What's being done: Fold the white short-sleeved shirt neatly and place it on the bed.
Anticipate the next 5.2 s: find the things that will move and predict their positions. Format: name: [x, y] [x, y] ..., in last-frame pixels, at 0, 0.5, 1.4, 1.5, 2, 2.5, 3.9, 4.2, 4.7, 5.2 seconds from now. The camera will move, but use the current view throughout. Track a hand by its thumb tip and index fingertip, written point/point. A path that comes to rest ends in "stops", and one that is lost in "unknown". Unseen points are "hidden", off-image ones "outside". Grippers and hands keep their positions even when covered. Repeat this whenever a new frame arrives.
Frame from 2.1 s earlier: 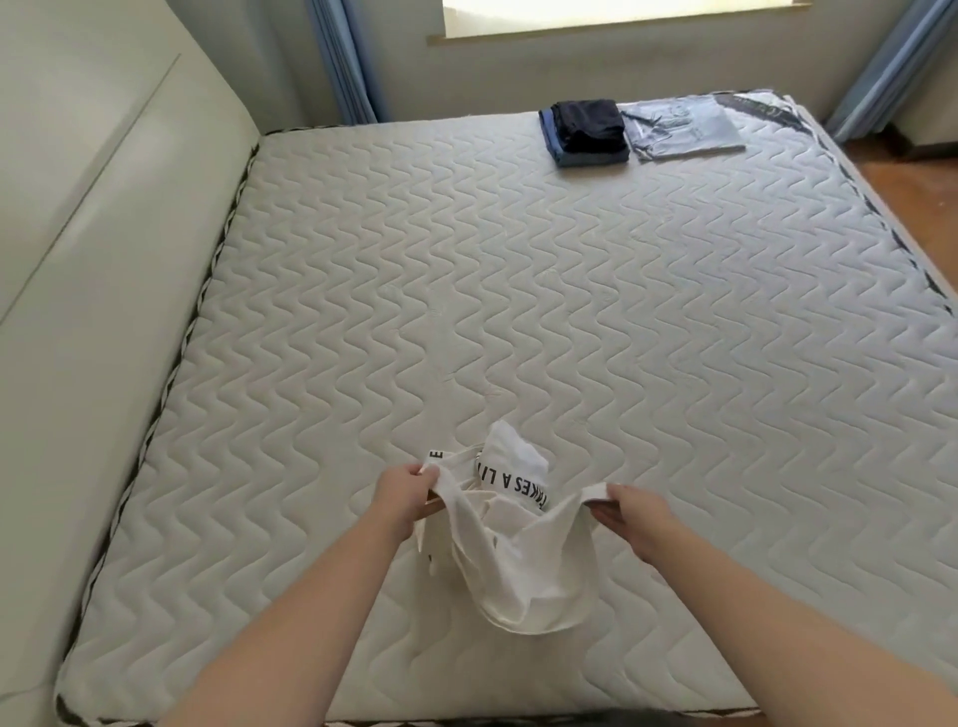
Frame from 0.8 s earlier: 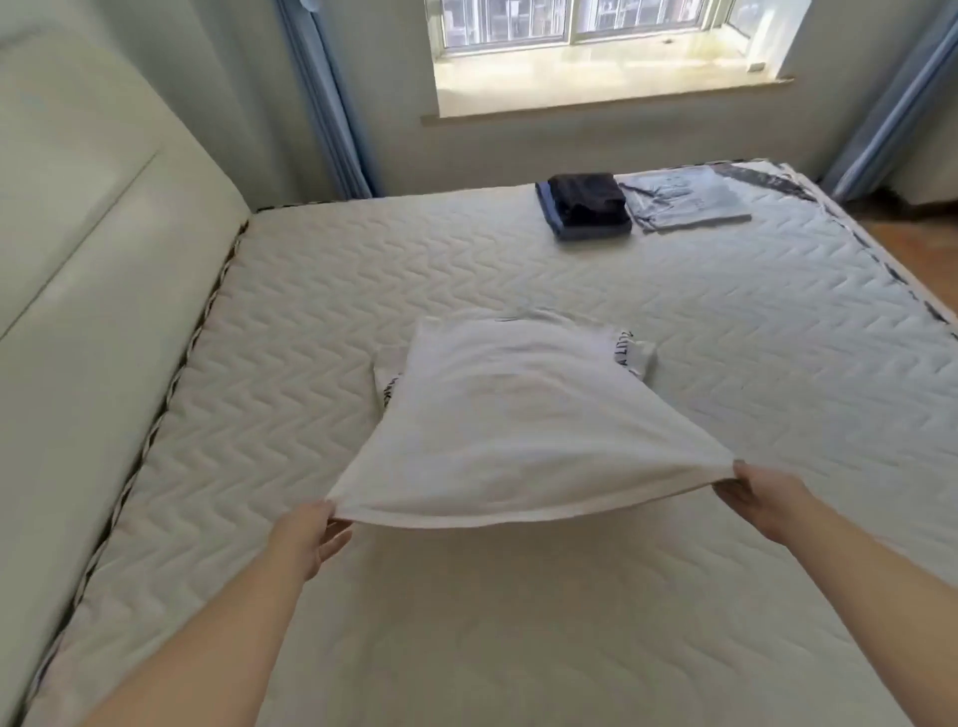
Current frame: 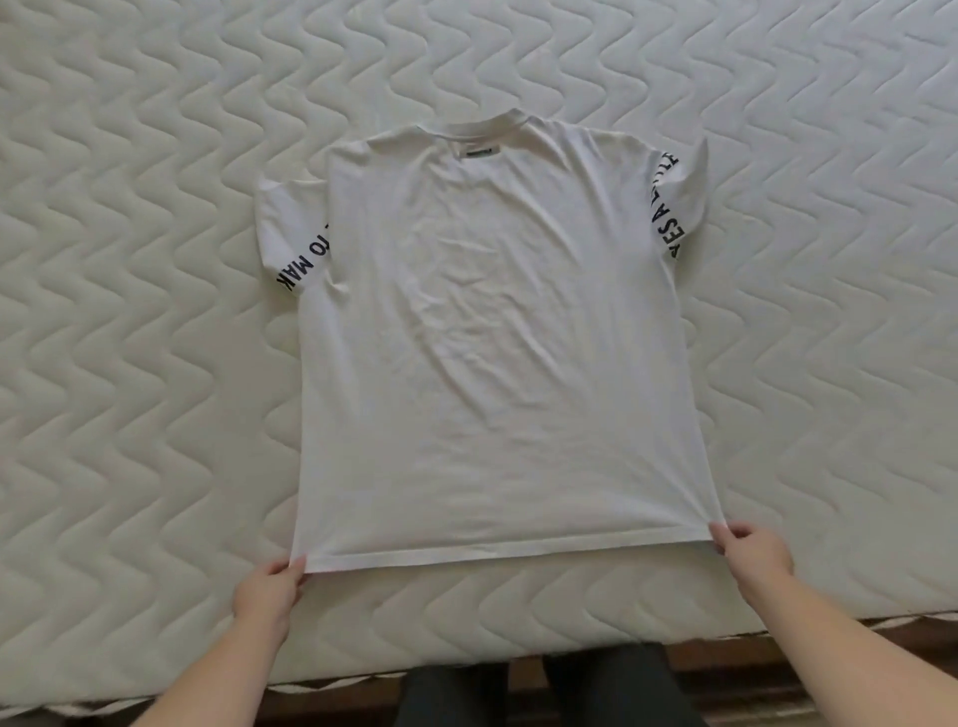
white short-sleeved T-shirt with black lettering: [494, 342] [499, 373] [501, 395] [501, 395] [501, 395] [501, 395] [518, 392] [518, 390] [514, 392] [527, 382]
left hand: [301, 565]/[300, 560] [305, 623]/[299, 622] [347, 575]/[332, 563] [383, 535]/[373, 517] [577, 358]/[578, 319] [638, 250]/[632, 211] [628, 258]/[631, 215] stops
right hand: [712, 522]/[715, 532] [723, 602]/[733, 610] [722, 575]/[748, 568] [707, 538]/[730, 531] [693, 349]/[722, 339] [713, 245]/[735, 225] [743, 264]/[739, 270] [765, 271]/[770, 295] [731, 306]/[737, 335] [741, 307]/[780, 300]

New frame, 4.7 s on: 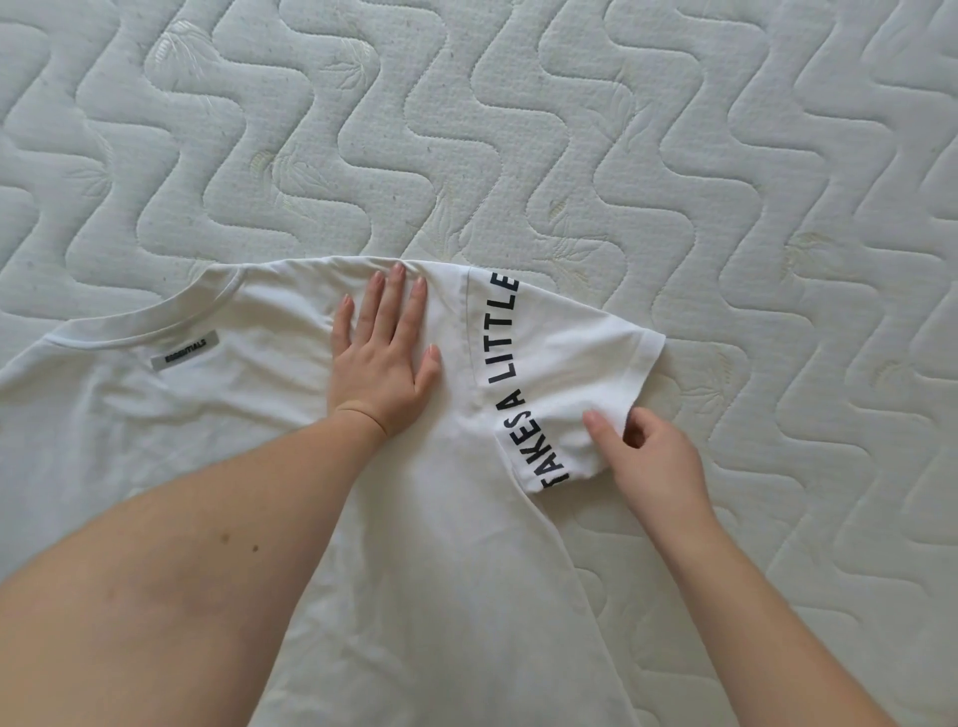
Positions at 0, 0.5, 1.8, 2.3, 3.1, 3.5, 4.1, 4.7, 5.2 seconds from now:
white short-sleeved T-shirt with black lettering: [337, 577] [342, 571] [350, 532] [336, 522] [273, 603] [267, 634] [274, 656] [274, 656] [223, 640]
left hand: [430, 346]/[415, 279] [433, 346]/[422, 282] [281, 265]/[267, 251] [263, 258]/[251, 251] [563, 547]/[538, 495] [530, 545]/[535, 492] [403, 626]/[398, 560] [139, 644]/[130, 592] outside
right hand: [585, 411]/[607, 444] [603, 401]/[658, 373] [462, 279]/[481, 261] [532, 298]/[566, 303] [581, 466]/[601, 493] [598, 488]/[626, 483] [459, 537]/[473, 478] [201, 568]/[202, 504] [9, 508]/outside

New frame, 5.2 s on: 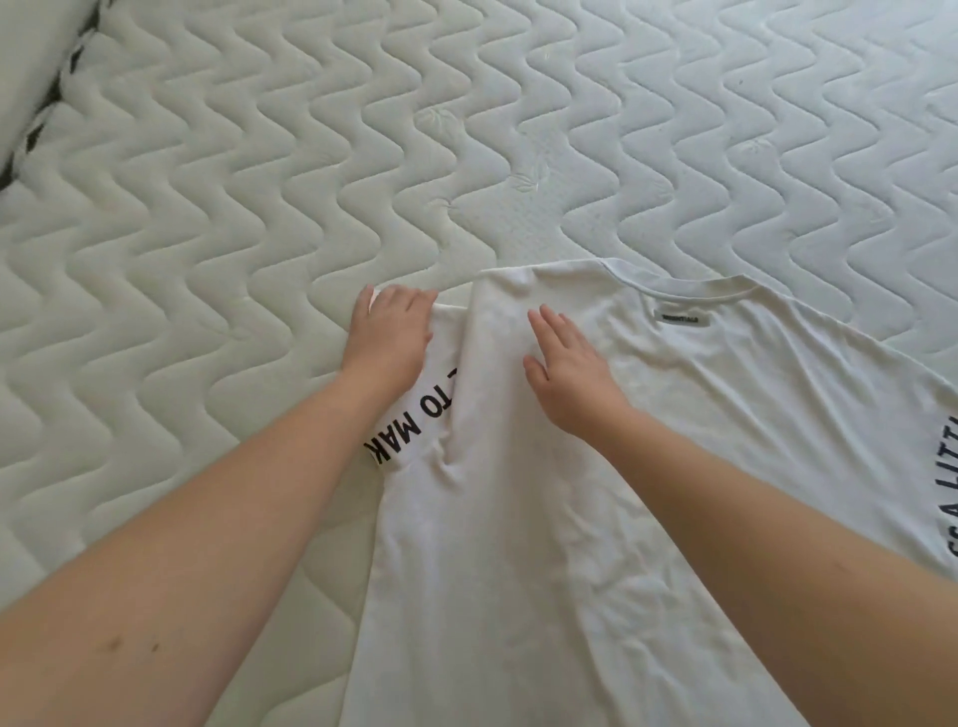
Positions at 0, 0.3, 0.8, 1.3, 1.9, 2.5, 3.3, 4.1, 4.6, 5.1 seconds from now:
white short-sleeved T-shirt with black lettering: [644, 555] [636, 542] [641, 536] [652, 545] [654, 558] [650, 545] [650, 545] [645, 554] [674, 538] [672, 557]
left hand: [427, 324]/[430, 289] [399, 329]/[383, 317] [345, 373]/[332, 376] [320, 383]/[327, 380] [324, 397]/[305, 385] [308, 380]/[266, 342] [484, 333]/[479, 288] [462, 346]/[446, 341] [635, 388]/[635, 383] [509, 303]/[545, 281]
right hand: [532, 352]/[536, 307] [510, 356]/[519, 311] [489, 352]/[490, 309] [374, 513]/[351, 470] [377, 481]/[386, 435] [498, 344]/[505, 312] [532, 309]/[552, 266] [536, 320]/[522, 310] [583, 287]/[536, 304] [608, 456]/[632, 455]

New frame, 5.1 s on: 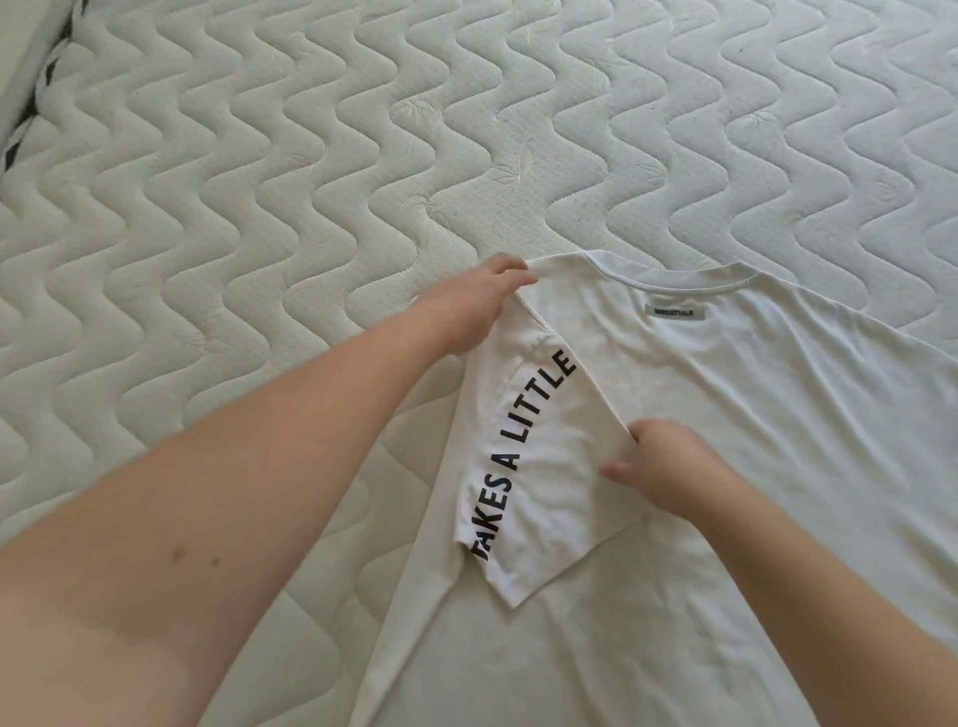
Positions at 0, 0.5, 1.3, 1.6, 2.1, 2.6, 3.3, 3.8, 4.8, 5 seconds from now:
white short-sleeved T-shirt with black lettering: [674, 562] [692, 576] [701, 594] [702, 576] [720, 577] [732, 573] [730, 550] [730, 540] [730, 555] [733, 562]
left hand: [489, 304]/[528, 279] [537, 295]/[518, 279] [543, 293]/[523, 259] [490, 364]/[477, 365] [443, 659]/[438, 681] outside outside outside outside [476, 647]/[461, 620]
right hand: [597, 463]/[622, 461] [690, 409]/[703, 417] [645, 484]/[657, 494] [691, 467]/[716, 503] [489, 611]/[493, 612] outside/[469, 721] outside outside outside [598, 612]/[591, 592]

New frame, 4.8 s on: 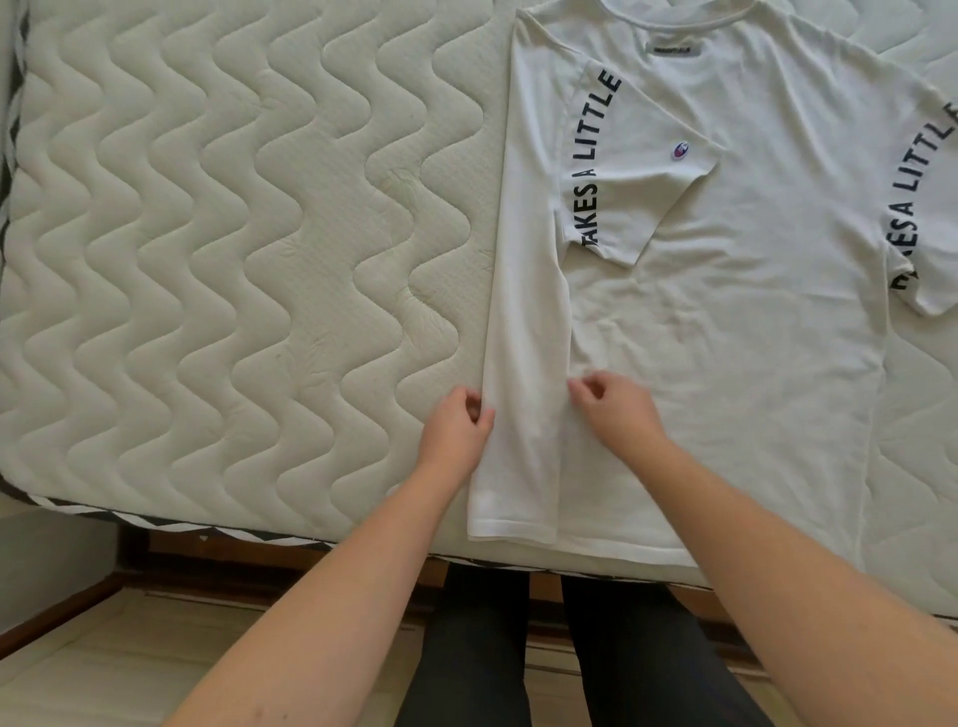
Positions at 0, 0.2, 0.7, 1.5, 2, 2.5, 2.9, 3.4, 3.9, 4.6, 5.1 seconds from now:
white short-sleeved T-shirt with black lettering: [700, 288] [700, 285] [698, 289] [699, 281] [700, 279] [699, 274] [686, 268] [684, 261] [696, 268] [694, 286] [697, 267]
left hand: [491, 408]/[481, 407] [499, 316]/[487, 306] [502, 255]/[492, 258] [529, 276]/[526, 260] [531, 220]/[533, 213] [538, 124]/[540, 110] [529, 27]/[526, 15] [532, 24]/outside [581, 223]/[567, 174] [578, 197]/[569, 141] [577, 116]/[576, 154]
right hand: [571, 380]/[578, 394] [587, 282]/[584, 280] [588, 242]/[590, 241] [579, 250]/[596, 222] [568, 251]/[584, 244] [600, 141]/[595, 128] [592, 63]/[600, 60] [611, 55]/[623, 44] [667, 137]/[668, 124] [641, 189]/[651, 169] [578, 183]/[578, 175]

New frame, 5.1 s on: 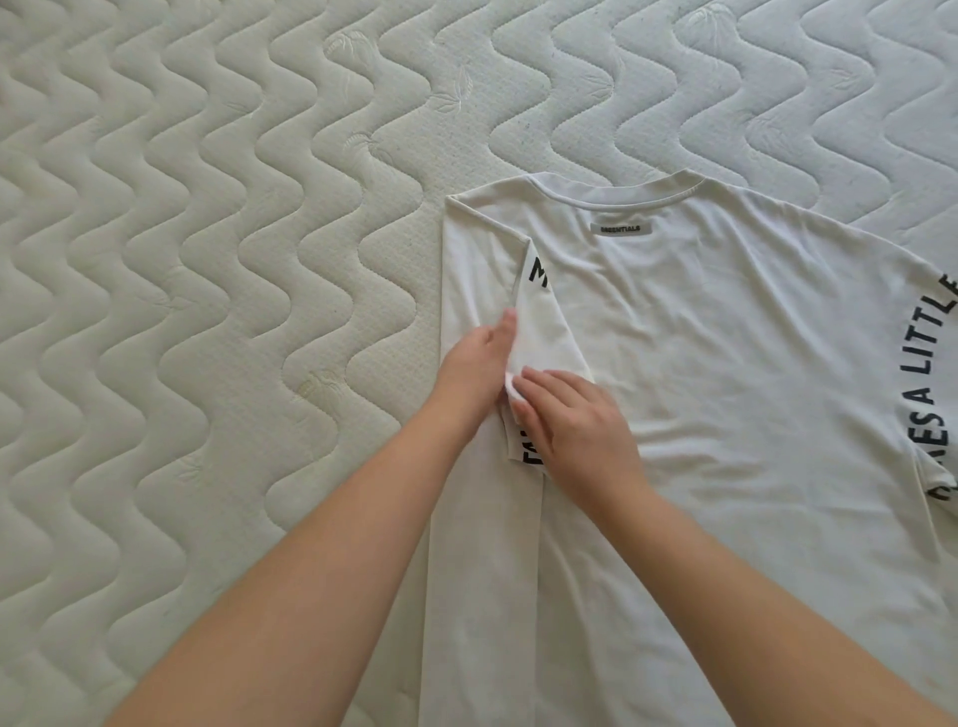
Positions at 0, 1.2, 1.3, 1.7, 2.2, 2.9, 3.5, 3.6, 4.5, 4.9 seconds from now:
white short-sleeved T-shirt with black lettering: [681, 495] [669, 514] [669, 514] [669, 514] [669, 514] [669, 514] [704, 463] [703, 462] [632, 484] [617, 476]
left hand: [516, 314]/[523, 345] [565, 346]/[561, 284] [555, 400]/[555, 342] [552, 481]/[552, 424] [746, 516]/[764, 446] [841, 360]/[846, 312] [827, 219]/[822, 216] [836, 222]/[832, 213] [775, 279]/[730, 284] [721, 328]/[684, 321]
right hand: [522, 395]/[524, 379] [573, 475]/[585, 415] [575, 496]/[586, 435] [636, 561]/[643, 499] [799, 564]/[818, 502] outside outside outside [751, 424]/[770, 357] [749, 493]/[750, 450]

